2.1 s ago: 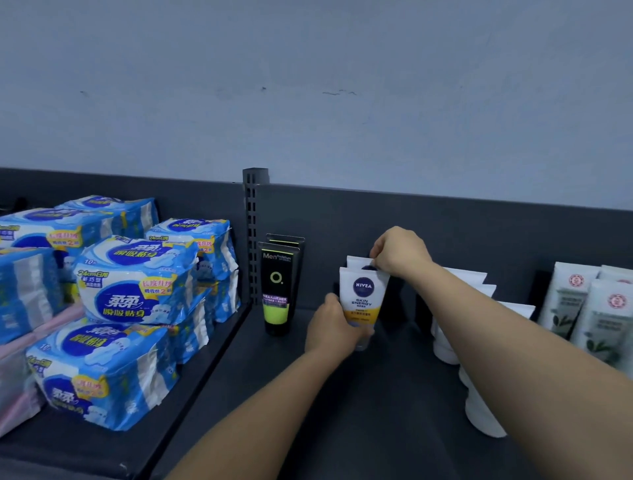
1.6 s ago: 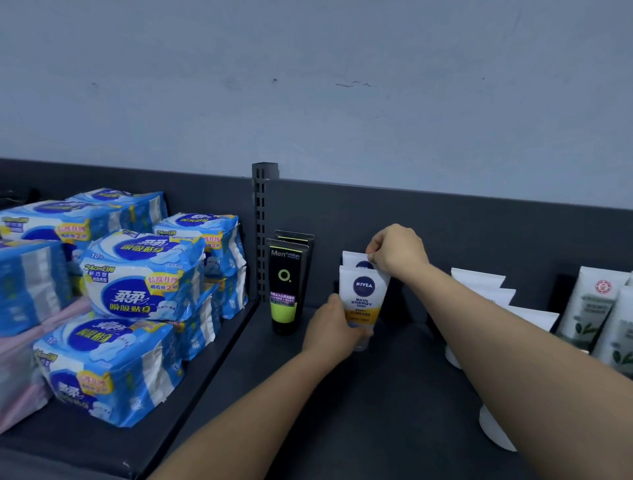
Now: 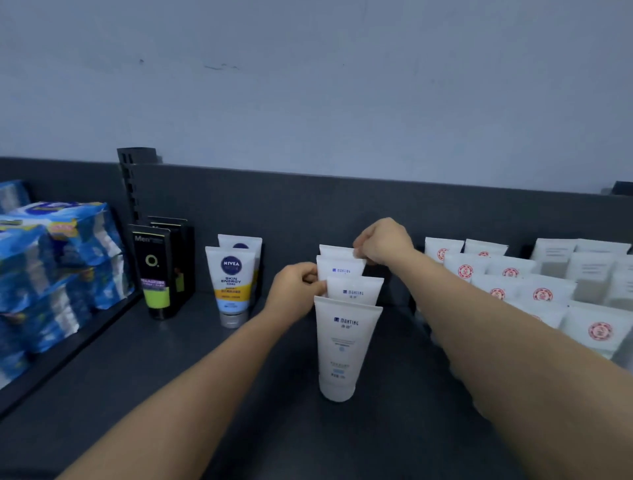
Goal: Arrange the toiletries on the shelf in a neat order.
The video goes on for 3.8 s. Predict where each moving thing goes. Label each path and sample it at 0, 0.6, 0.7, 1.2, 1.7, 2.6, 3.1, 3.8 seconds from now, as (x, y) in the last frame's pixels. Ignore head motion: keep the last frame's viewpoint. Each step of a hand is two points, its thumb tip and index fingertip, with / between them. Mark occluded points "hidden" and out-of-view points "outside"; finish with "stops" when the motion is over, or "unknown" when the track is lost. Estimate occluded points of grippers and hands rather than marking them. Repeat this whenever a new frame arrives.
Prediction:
white tube with blue logo: (354, 292) (354, 292) (354, 292) (354, 292) (344, 289) (336, 283) (352, 270) (352, 270)
green tea cleanser tube: (465, 269) (465, 269) (465, 269) (465, 269) (465, 269) (465, 269) (465, 269) (470, 284)
left hand: (325, 285)/(327, 282) (322, 281)/(323, 280) (323, 281)/(324, 279) (316, 268)/(311, 259) (325, 325)/(330, 311) (325, 313)/(327, 305) (382, 234)/(381, 225) (427, 242)/(426, 238)
right hand: (360, 255)/(358, 251) (352, 250)/(346, 247) (352, 250)/(345, 247) (338, 244)/(341, 247) (352, 282)/(346, 278) (350, 272)/(345, 268) (433, 244)/(430, 237) (473, 261)/(469, 256)

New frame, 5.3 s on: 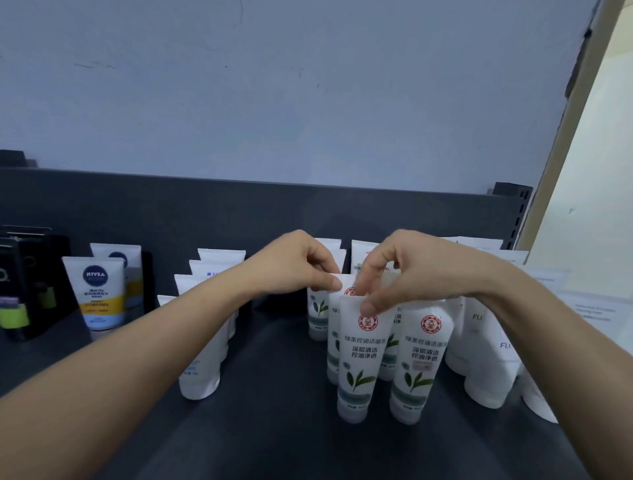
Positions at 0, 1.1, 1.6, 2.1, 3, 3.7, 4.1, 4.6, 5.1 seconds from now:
green tea cleanser tube: (362, 358) (324, 333) (327, 344) stops
green tea cleanser tube: (336, 327) (321, 270) stops
green tea cleanser tube: (421, 361) (421, 361) (421, 361) (421, 361) (421, 361) (418, 358) (379, 337) stops
green tea cleanser tube: (393, 341) (393, 341) (393, 341) (393, 341) (393, 341) (381, 319) (366, 277) (364, 275) (374, 273)
green tea cleanser tube: (356, 269) (356, 269) (356, 269) (375, 293) (365, 293) (379, 256) stops
green tea cleanser tube: (362, 255) (362, 255) (362, 255) (357, 276) (362, 247) (378, 247) (378, 247) (378, 247) hidden
left hand: (343, 287)/(342, 281) (315, 271)/(311, 268) (361, 230)/(364, 230) (357, 243)/(359, 243) (361, 238)/(361, 237) (380, 270)/(380, 268) (366, 263)/(366, 260) (372, 268)/(368, 265) (421, 239)/(417, 241)
right hand: (355, 313)/(356, 304) (317, 289)/(320, 283) (385, 255)/(383, 247) (387, 258)/(381, 255) (374, 253)/(371, 247) (420, 317)/(426, 311) (381, 296)/(384, 290) (378, 293)/(384, 287) (454, 254)/(450, 251)

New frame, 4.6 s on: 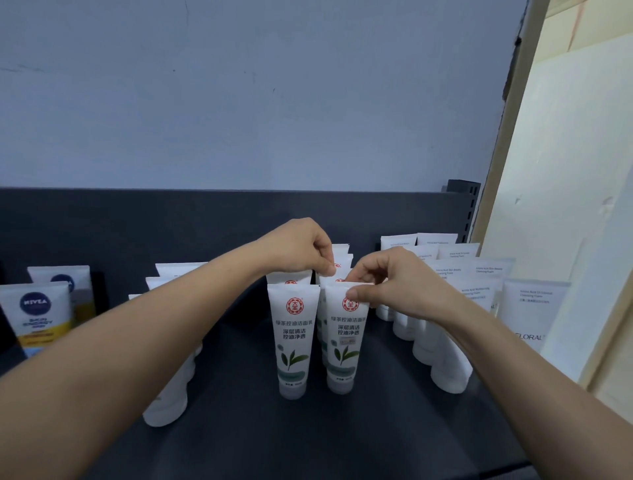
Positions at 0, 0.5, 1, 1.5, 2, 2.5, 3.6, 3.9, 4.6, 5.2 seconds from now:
white Floral cleanser tube: (455, 351) (455, 351) (455, 351) (455, 351) (455, 351) (455, 351) (429, 333) stops
white Floral cleanser tube: (428, 339) (428, 339) (428, 339) (428, 339) (428, 339) (428, 339) (427, 268) (432, 269) (424, 269) (424, 269)
white Floral cleanser tube: (405, 325) (405, 325) (419, 273) (412, 275) (406, 284) (407, 285) (408, 253) stops
white Floral cleanser tube: (396, 243) (396, 243) (405, 265) (400, 243) (394, 240) (392, 240) (414, 240) stops
white Floral cleanser tube: hidden hidden hidden (453, 257) (453, 257) (453, 257) (453, 257) (453, 257) (450, 282) (445, 285)
white Floral cleanser tube: hidden hidden hidden hidden hidden hidden hidden hidden (434, 264) (432, 239)
left hand: (338, 271)/(333, 268) (383, 240)/(379, 242) (393, 235)/(395, 233) (381, 232)/(386, 235) (378, 238)/(380, 238) (378, 237)/(379, 233) (403, 261)/(404, 259) (413, 262)/(406, 261) (418, 230)/(423, 237) (414, 236)/(418, 236)
right hand: (345, 296)/(349, 290) (413, 252)/(409, 249) (432, 246)/(422, 240) (424, 249)/(418, 246) (414, 247)/(408, 244) (413, 245)/(406, 238) (434, 283)/(435, 280) (447, 265)/(442, 264) (458, 246)/(453, 243) (445, 247)/(442, 244)

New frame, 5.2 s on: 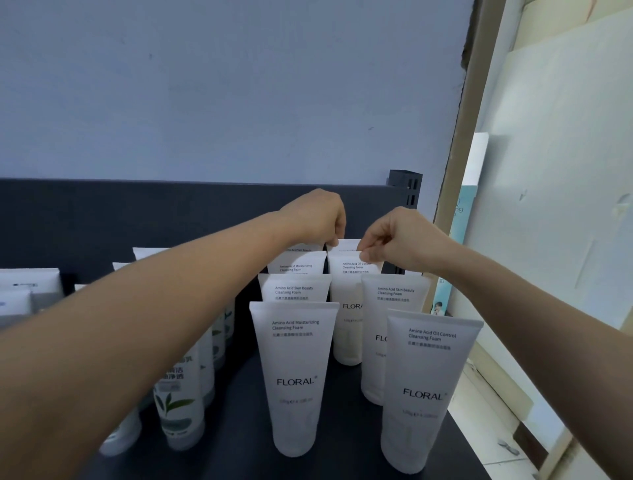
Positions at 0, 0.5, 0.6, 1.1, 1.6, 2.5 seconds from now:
white Floral cleanser tube: (420, 392) (420, 392) (420, 392) (414, 391) (375, 377) (372, 374)
white Floral cleanser tube: (382, 335) (382, 335) (382, 335) (375, 329) (363, 284) (350, 281)
white Floral cleanser tube: (343, 245) (369, 250) stops
left hand: (330, 240)/(336, 240) (361, 233)/(362, 237) (382, 254)/(379, 256) (383, 283)/(379, 276) (359, 275)/(361, 270) (359, 271)/(354, 270)
right hand: (359, 256)/(356, 252) (368, 248)/(365, 245) (379, 244)/(379, 248) (416, 325)/(417, 324) (379, 310)/(378, 307) (374, 304)/(368, 288)

